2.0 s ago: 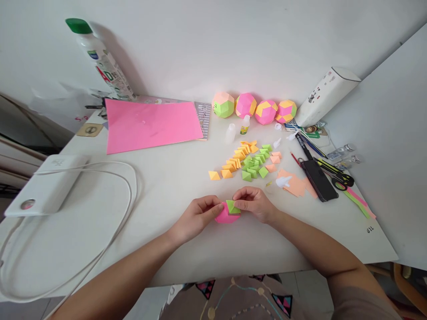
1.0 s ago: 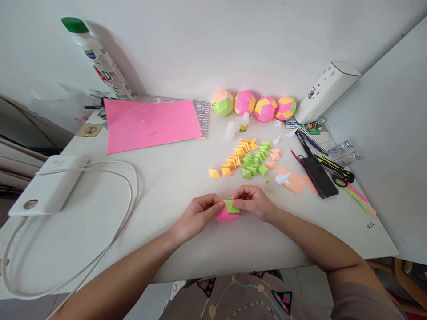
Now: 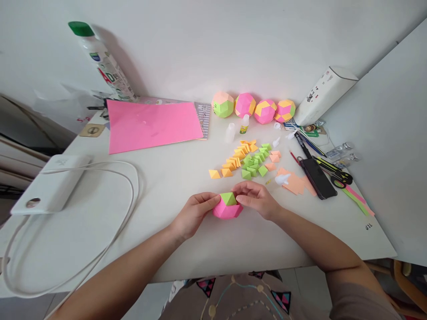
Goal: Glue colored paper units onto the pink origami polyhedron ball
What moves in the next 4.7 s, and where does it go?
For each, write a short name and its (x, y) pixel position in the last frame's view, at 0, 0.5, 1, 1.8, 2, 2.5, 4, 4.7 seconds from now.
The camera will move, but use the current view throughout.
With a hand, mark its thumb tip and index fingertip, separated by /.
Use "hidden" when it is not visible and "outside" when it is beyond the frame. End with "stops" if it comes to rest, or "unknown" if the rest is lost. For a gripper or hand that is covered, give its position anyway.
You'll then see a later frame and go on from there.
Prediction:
pink origami ball with green unit: (228, 207) (230, 211) (231, 217) (234, 211) (231, 213) (227, 207) (222, 211) (223, 212)
translucent glue bottle: (276, 183) (276, 183) (276, 183) (276, 183) (276, 183) (276, 183) (252, 186) (251, 188)
left hand: (222, 197)/(223, 204) (223, 200)/(227, 193) (233, 214)/(226, 216) (232, 215)/(224, 216) (229, 211)/(223, 214) (223, 202)/(224, 205) (220, 191)/(224, 198) (220, 192)/(224, 199)
right hand: (237, 198)/(233, 193) (238, 210)/(232, 197) (236, 216)/(230, 206) (236, 212)/(231, 201) (235, 210)/(231, 198) (285, 217)/(280, 209) (247, 184)/(250, 181) (245, 189)/(248, 182)

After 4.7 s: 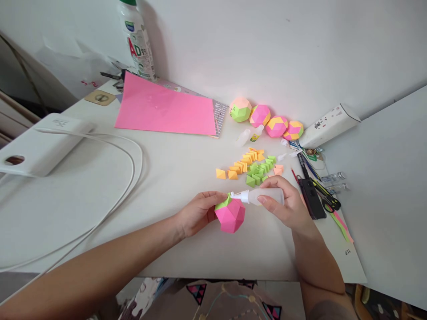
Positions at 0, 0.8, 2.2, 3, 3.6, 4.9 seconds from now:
pink origami ball with green unit: (230, 214) (231, 215) (231, 215) (231, 215) (233, 214) (242, 230)
translucent glue bottle: (262, 196) (262, 198) (262, 197) (261, 197) (273, 189) (261, 195)
left hand: (230, 194)/(232, 202) (231, 194)/(231, 202) (231, 195)/(230, 202) (231, 193)/(230, 202) (232, 195)/(228, 204) (236, 219)/(234, 224)
right hand: (258, 196)/(261, 190) (258, 198)/(262, 189) (260, 197)/(261, 187) (259, 200)/(261, 189) (277, 188)/(270, 180) (263, 224)/(257, 212)

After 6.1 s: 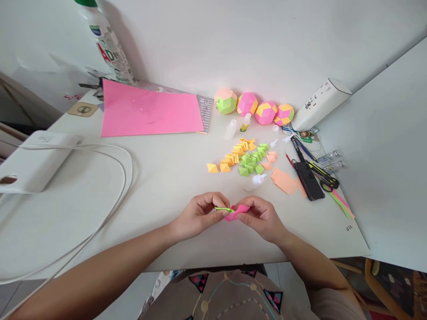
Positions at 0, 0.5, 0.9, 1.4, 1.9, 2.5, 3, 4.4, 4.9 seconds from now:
pink origami ball with green unit: (234, 212) (234, 212) (234, 214) (234, 216) (233, 202) (231, 196) (224, 183) (199, 165) (206, 172)
orange folded paper unit: (212, 168) (212, 168) (212, 168) (212, 168) (212, 168) (212, 168) (212, 168) (215, 172) (222, 188)
left hand: (228, 213)/(222, 216) (228, 213)/(222, 217) (230, 216)/(225, 221) (233, 215)/(229, 220) (233, 216)/(231, 198) (235, 214)/(240, 199) (226, 202)/(231, 191) (198, 165)/(202, 169) (206, 172)/(207, 179)
right hand: (238, 215)/(240, 214) (237, 217)/(239, 214) (236, 217)/(237, 217) (234, 215)/(237, 215) (246, 199)/(242, 202) (242, 203)/(244, 206) (230, 194)/(228, 192) (221, 177)/(220, 180) (224, 190)/(225, 192)

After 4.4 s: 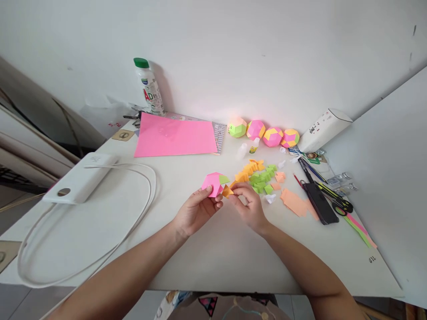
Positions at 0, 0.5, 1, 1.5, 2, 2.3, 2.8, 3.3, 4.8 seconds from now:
pink origami ball with green unit: (214, 185) (220, 191) (221, 192) (220, 192) (222, 193) (223, 194) (224, 196) (223, 198) (225, 200)
orange folded paper unit: (227, 191) (234, 207) (235, 204) (235, 204) (234, 204) (235, 205) (233, 207) (232, 207) (231, 212)
left hand: (214, 185)/(217, 189) (220, 192)/(221, 198) (222, 194)/(225, 197) (221, 194)/(222, 197) (224, 195)/(225, 196) (224, 195)/(224, 201) (226, 196)/(224, 204) (227, 197)/(223, 206) (230, 206)/(228, 209)
right hand: (232, 196)/(232, 199) (235, 209)/(236, 211) (234, 207)/(234, 208) (233, 208)/(237, 210) (234, 209)/(236, 210) (238, 202)/(237, 206) (237, 204)/(236, 208) (237, 204)/(237, 209) (233, 209)/(232, 213)

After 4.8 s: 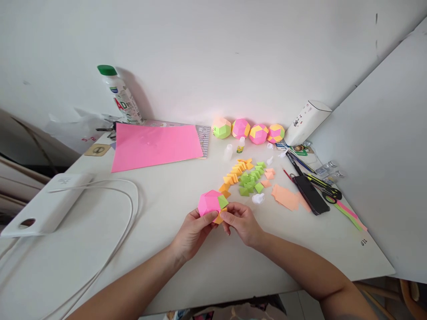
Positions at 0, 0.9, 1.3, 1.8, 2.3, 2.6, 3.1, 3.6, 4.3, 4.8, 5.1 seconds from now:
translucent glue bottle: (254, 201) (254, 201) (254, 201) (254, 201) (257, 204) (265, 196) (248, 199) stops
left hand: (218, 211)/(217, 214) (221, 214)/(224, 220) (220, 213)/(226, 218) (214, 206)/(215, 211) (216, 209)/(218, 213) stops
right hand: (222, 213)/(222, 217) (223, 210)/(224, 216) (221, 213)/(218, 216) (256, 226)/(259, 222) (252, 214)/(252, 197) (265, 195)/(264, 187) (244, 193)/(248, 188) stops

